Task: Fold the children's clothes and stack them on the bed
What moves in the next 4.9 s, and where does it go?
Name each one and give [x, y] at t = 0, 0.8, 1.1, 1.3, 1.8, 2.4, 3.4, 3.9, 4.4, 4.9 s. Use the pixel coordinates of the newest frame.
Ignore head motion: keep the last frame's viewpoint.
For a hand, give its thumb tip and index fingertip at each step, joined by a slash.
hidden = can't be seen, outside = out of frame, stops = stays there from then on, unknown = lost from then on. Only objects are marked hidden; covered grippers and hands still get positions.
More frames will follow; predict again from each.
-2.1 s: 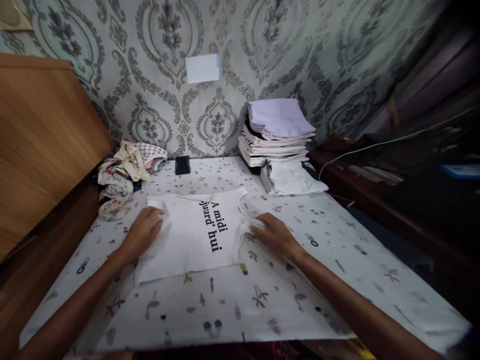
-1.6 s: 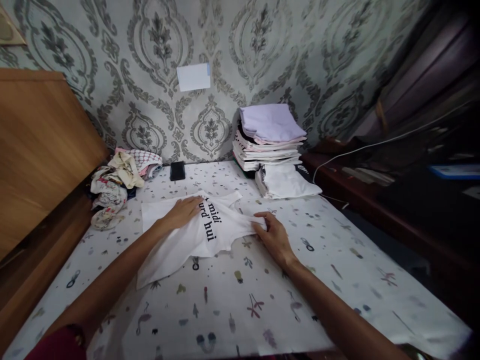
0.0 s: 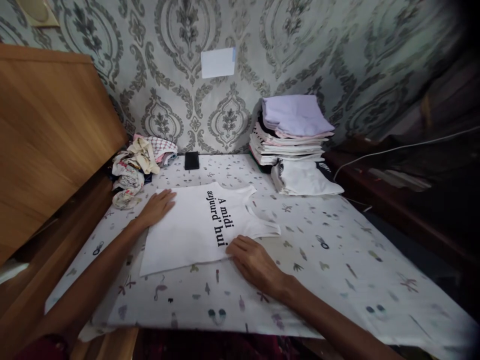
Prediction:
white tank top with black lettering: [201, 224] [203, 223] [205, 220] [205, 216] [208, 223] [185, 221] [185, 229] [180, 222] [182, 227] [182, 229]
left hand: [173, 202]/[175, 194] [226, 223]/[229, 211] [240, 278]/[250, 259] [244, 231]/[250, 225] [250, 187]/[255, 187] [171, 188]/[165, 188] [184, 212]/[183, 200] [183, 239]/[185, 221] [165, 194]/[166, 188] [155, 209]/[155, 211]
right hand: [237, 251]/[231, 259] [272, 228]/[274, 222] [276, 227]/[276, 227] [275, 224]/[274, 219] [278, 220]/[276, 212] [164, 236]/[157, 229] [192, 199]/[192, 189] [192, 247]/[186, 230] [205, 187]/[203, 184] [212, 201]/[206, 199]

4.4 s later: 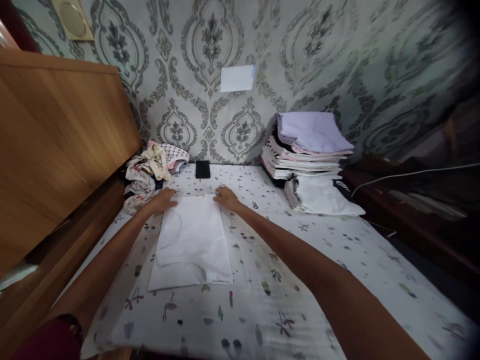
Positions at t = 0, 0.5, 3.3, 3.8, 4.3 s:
white tank top with black lettering: [192, 237] [194, 241] [336, 183] [323, 187] [340, 185]
left hand: [177, 201]/[178, 195] [168, 218]/[168, 219] [322, 172]/[313, 167] [306, 180]/[306, 173] [215, 175]/[218, 172]
right hand: [217, 197]/[215, 194] [227, 214]/[220, 211] [373, 181]/[374, 172] [350, 182]/[350, 174] [312, 191]/[305, 188]

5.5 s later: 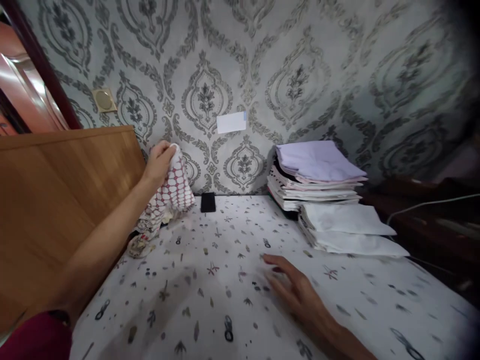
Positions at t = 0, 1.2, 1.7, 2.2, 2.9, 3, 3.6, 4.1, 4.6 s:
white shirt with red lattice pattern: [173, 188] [291, 340] [245, 329] [234, 310] [243, 321] [244, 321] [228, 292] [231, 290] [230, 288]
cream printed garment: [176, 205] [176, 205] [176, 205] [180, 210] [165, 198] stops
left hand: [178, 148]/[173, 154] [201, 230]/[203, 231] [171, 233]/[166, 233] [178, 198]/[176, 196] [186, 306]/[195, 288] [187, 294]/[193, 279] [185, 219]/[183, 221] [185, 225]/[184, 221] [186, 229]/[186, 227]
right hand: [267, 269]/[261, 257] outside/[340, 334] [297, 291]/[308, 303] [301, 314]/[282, 304] [293, 283]/[287, 282] [285, 275]/[283, 271] [262, 205]/[265, 207] [251, 233]/[248, 224] [240, 216]/[238, 216]

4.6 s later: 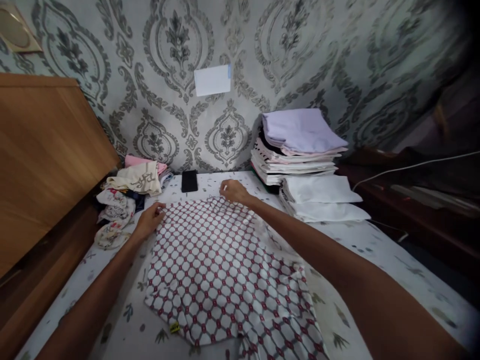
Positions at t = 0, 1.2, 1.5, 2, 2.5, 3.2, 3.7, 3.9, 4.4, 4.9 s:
white shirt with red lattice pattern: [214, 265] [214, 264] [216, 262] [211, 262] [216, 270] [219, 275] [222, 268] [221, 267] [221, 264] [224, 260]
left hand: [164, 213]/[165, 209] [161, 214]/[164, 213] [153, 215]/[155, 214] [159, 252]/[162, 249] [160, 337]/[171, 340] [223, 315]/[224, 318] [272, 295]/[273, 268] [272, 308]/[280, 281] [263, 214]/[269, 213] [266, 217]/[269, 213]
right hand: [223, 194]/[222, 194] [223, 196]/[222, 189] [237, 209]/[233, 199] [262, 251]/[253, 241] outside [310, 353]/outside outside outside [301, 270]/[304, 272] [308, 268]/[305, 265]

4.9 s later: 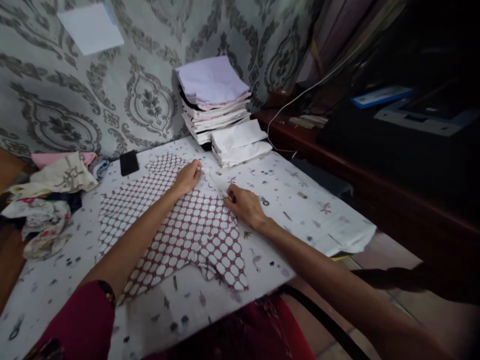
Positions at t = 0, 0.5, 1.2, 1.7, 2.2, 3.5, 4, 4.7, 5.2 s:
white shirt with red lattice pattern: [169, 220] [157, 228] [153, 241] [148, 242] [149, 238] [163, 233] [170, 228] [161, 230] [166, 243]
left hand: [199, 174]/[202, 169] [195, 269]/[205, 248] [195, 295]/[202, 288] [179, 286]/[182, 292] [189, 284]/[197, 278] [131, 222]/[130, 209] [112, 196]/[115, 191] [98, 207]/[99, 210] [103, 229]/[113, 227]
right hand: [228, 199]/[227, 198] [223, 281]/[217, 265] [232, 300]/[229, 294] [231, 288]/[227, 280] [232, 289]/[226, 277] [177, 197]/[175, 197] [174, 158]/[177, 156] [172, 155]/[176, 148] [200, 198]/[194, 199]

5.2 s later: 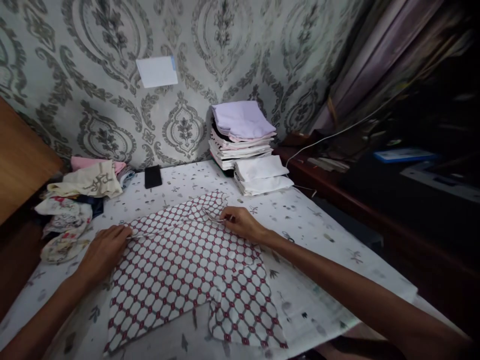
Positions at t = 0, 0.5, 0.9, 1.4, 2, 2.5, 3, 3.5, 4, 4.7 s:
white shirt with red lattice pattern: [186, 265] [192, 260] [193, 257] [199, 256] [198, 257] [200, 254] [200, 257] [188, 253] [179, 258] [176, 260]
left hand: [124, 239]/[132, 237] [148, 226]/[151, 218] [144, 237]/[134, 223] [189, 211]/[189, 208] [197, 230]/[199, 219] [188, 239]/[197, 230] [187, 219]/[190, 215] [146, 227]/[137, 217] [131, 238]/[127, 224] [116, 342]/[134, 320]
right hand: [226, 222]/[219, 222] [206, 203]/[200, 197] [212, 206]/[208, 198] [209, 217]/[206, 198] [211, 211]/[204, 210] [215, 222]/[209, 224] [209, 218]/[208, 222] [197, 207]/[200, 196] [220, 242]/[209, 236] [274, 306]/[254, 290]

